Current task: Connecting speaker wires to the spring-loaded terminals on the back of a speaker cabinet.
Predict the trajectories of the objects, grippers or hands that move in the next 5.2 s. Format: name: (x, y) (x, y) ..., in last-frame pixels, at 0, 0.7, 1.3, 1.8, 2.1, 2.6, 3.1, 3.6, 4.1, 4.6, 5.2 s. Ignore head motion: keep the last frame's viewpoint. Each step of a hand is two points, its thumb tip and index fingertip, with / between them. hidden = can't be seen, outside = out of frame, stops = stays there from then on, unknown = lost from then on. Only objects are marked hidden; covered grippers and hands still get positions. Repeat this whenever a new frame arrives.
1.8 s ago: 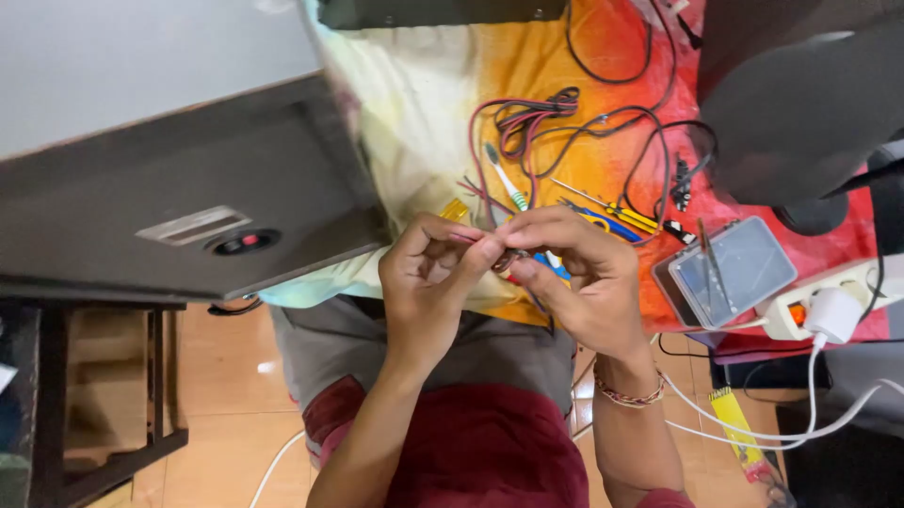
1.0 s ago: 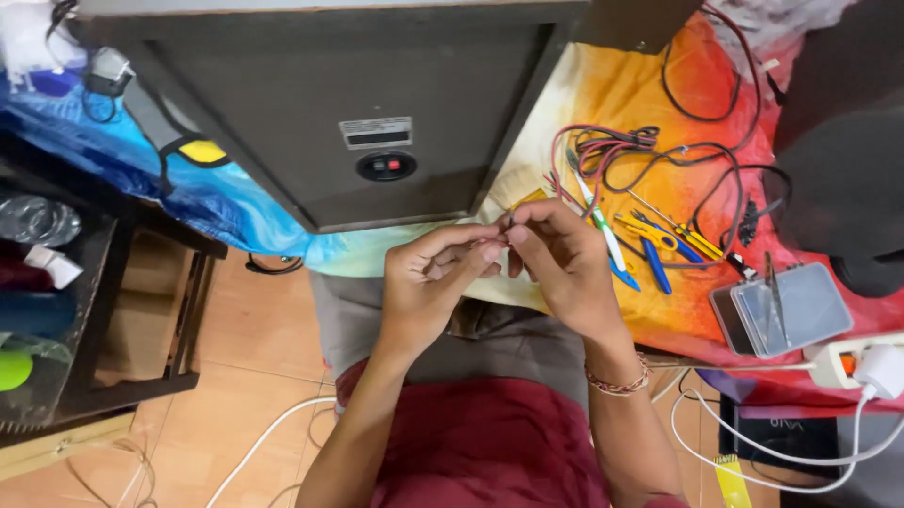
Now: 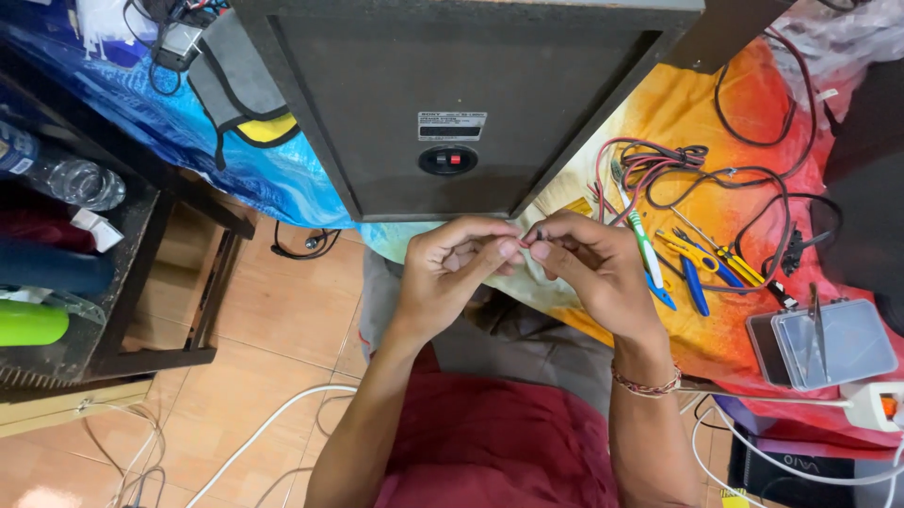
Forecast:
red and black speaker wire: (523, 241) (516, 249) (510, 245) (504, 249) (499, 243) (492, 222) (470, 217) (471, 213) (467, 209) (459, 208) (463, 197)
left hand: (515, 244)/(520, 230) (502, 257)/(508, 229) (483, 248)/(490, 229) (486, 243)/(497, 248) (479, 234)/(487, 242) (482, 231)/(486, 224) (459, 210)/(466, 203) (470, 217)/(464, 205) (454, 207)/(421, 205) (459, 197)/(446, 192) (448, 193)/(440, 183)
right hand: (536, 247)/(528, 247) (526, 251)/(524, 254) (517, 251)/(510, 246) (510, 256)/(501, 244) (509, 249)/(503, 238) (502, 230)/(500, 216) (474, 224)/(474, 214) (471, 220)/(473, 211) (465, 218)/(468, 216) (469, 221)/(466, 215) (458, 215)/(461, 204)

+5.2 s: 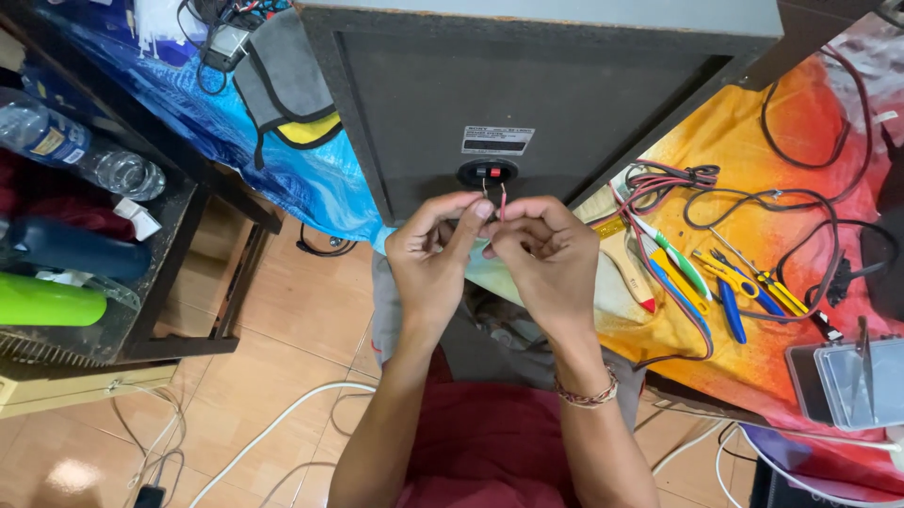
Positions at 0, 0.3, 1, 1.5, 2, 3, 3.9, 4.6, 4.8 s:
red and black speaker wire: (500, 210) (504, 200) (499, 206) (496, 201) (493, 200) (504, 242) (516, 245) stops
left hand: (484, 205)/(477, 194) (457, 183)/(319, 162) (476, 175)/(352, 141) (472, 173)/(352, 146) (479, 171)/(342, 138) (494, 236)/(493, 228) (499, 243)/(504, 226) (484, 240)/(501, 241) (489, 245)/(491, 212)
right hand: (493, 227)/(497, 217) (505, 216)/(501, 215) (497, 210)/(516, 220) (492, 209)/(509, 215) (492, 209)/(502, 207) (510, 247)/(508, 240) (521, 245)/(518, 247) stops

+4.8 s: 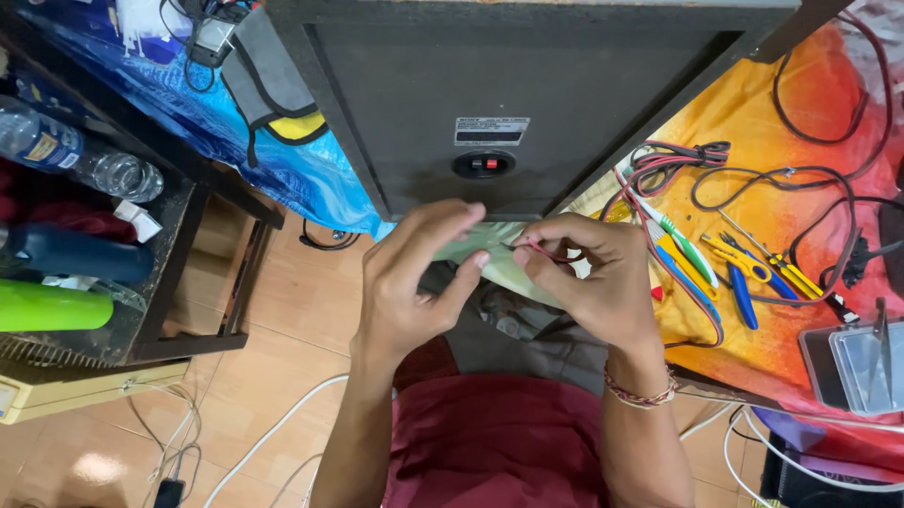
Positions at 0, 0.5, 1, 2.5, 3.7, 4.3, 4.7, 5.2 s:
red and black speaker wire: (521, 246) (523, 248) (523, 251) (533, 258) (537, 263) (545, 261) (545, 259) (543, 253)
left hand: (486, 245)/(487, 211) (483, 234)/(499, 246) (487, 244)/(490, 263) (503, 250)/(513, 263) (507, 268)/(514, 270) (512, 256)/(524, 257) (512, 260)/(520, 261) (519, 256)/(507, 237)
right hand: (521, 247)/(518, 246) (525, 251)/(519, 250) (524, 257)/(517, 255) (539, 260)/(534, 265) (541, 271)/(535, 268) (547, 263)/(546, 260) (547, 262)/(548, 262) (543, 254)/(543, 251)

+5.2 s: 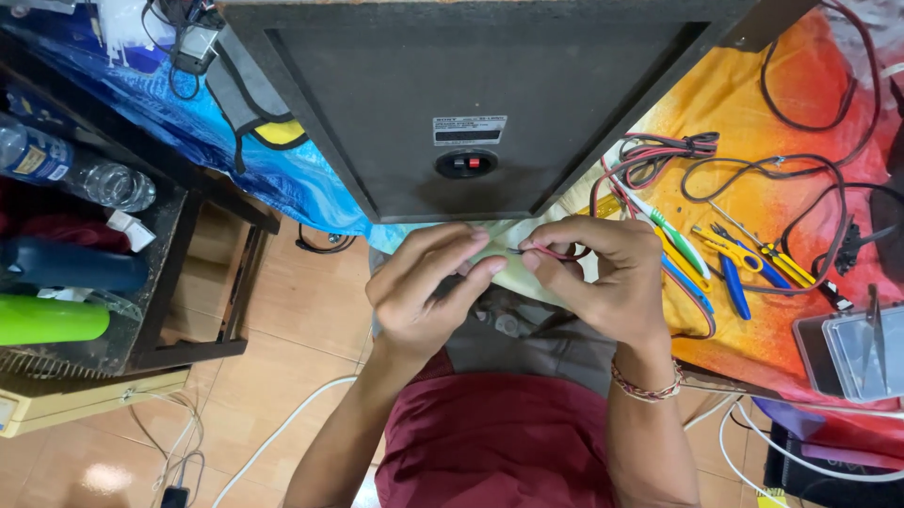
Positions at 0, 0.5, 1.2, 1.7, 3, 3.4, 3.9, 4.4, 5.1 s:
red and black speaker wire: (527, 250) (528, 249) (528, 251) (528, 251) (524, 253) (522, 255) (524, 256) (510, 242) (487, 198)
left hand: (502, 253)/(489, 236) (501, 242)/(506, 236) (504, 245)/(503, 225) (502, 245)/(510, 245) (495, 262)/(493, 252) (484, 244)/(497, 265) (497, 261)/(502, 248) (477, 240)/(481, 218) (456, 170)/(321, 137)
right hand: (527, 251)/(527, 248) (532, 248)/(530, 247) (532, 251)/(530, 250) (531, 251)/(529, 250) (528, 255)/(523, 254) (526, 258)/(521, 252) (529, 257)/(524, 257) (514, 244)/(507, 242) (483, 195)/(493, 207)

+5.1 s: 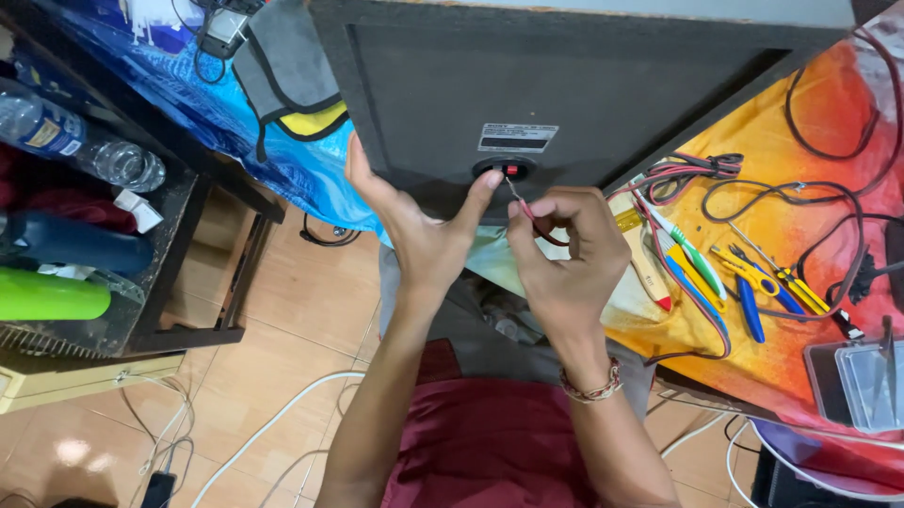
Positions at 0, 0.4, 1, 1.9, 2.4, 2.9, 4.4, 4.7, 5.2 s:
red and black speaker wire: (524, 206) (515, 197) (508, 190) (508, 179) (510, 176) (507, 185) (510, 191) (504, 202) (507, 202)
left hand: (492, 175)/(359, 133) (489, 170)/(359, 135) (488, 174)/(360, 136) (488, 175)/(358, 136) (497, 181)/(360, 141) (488, 177)/(359, 141) (472, 203)/(392, 181) (504, 214)/(498, 200) (491, 203)/(500, 207)
right hand: (519, 203)/(531, 216) (513, 194)/(532, 225) (506, 183)/(524, 221) (497, 173)/(518, 207) (505, 180)/(530, 178) (504, 192)/(511, 182) (504, 190)/(508, 181) (507, 200)/(505, 190) (510, 197)/(508, 191)

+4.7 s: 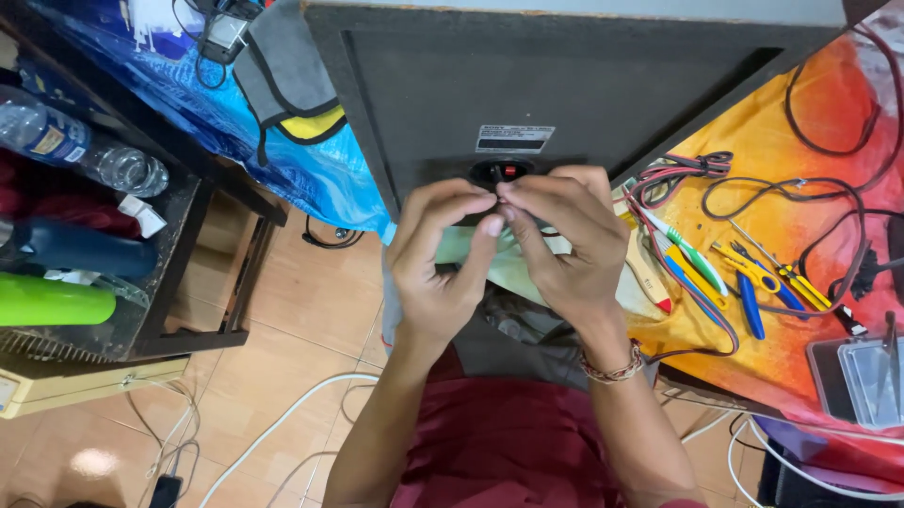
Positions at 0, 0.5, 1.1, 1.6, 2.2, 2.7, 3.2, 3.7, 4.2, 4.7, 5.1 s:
left hand: (501, 214)/(495, 199) (488, 202)/(497, 206) (492, 198)/(495, 180) (502, 208)/(504, 189) (505, 216)/(514, 204) (498, 194)/(493, 192) (482, 195)/(482, 194) (519, 210)/(517, 201) (508, 186)/(511, 184) (499, 190)/(500, 213) (500, 181)/(497, 214)
right hand: (504, 200)/(502, 189) (507, 196)/(505, 191) (509, 198)/(516, 188) (506, 199)/(516, 183) (546, 184)/(514, 185) (516, 184)/(509, 210) (515, 201)/(501, 204) (515, 204)/(539, 218) (510, 192)/(523, 191) (520, 188)/(530, 187) (510, 186)/(503, 192)

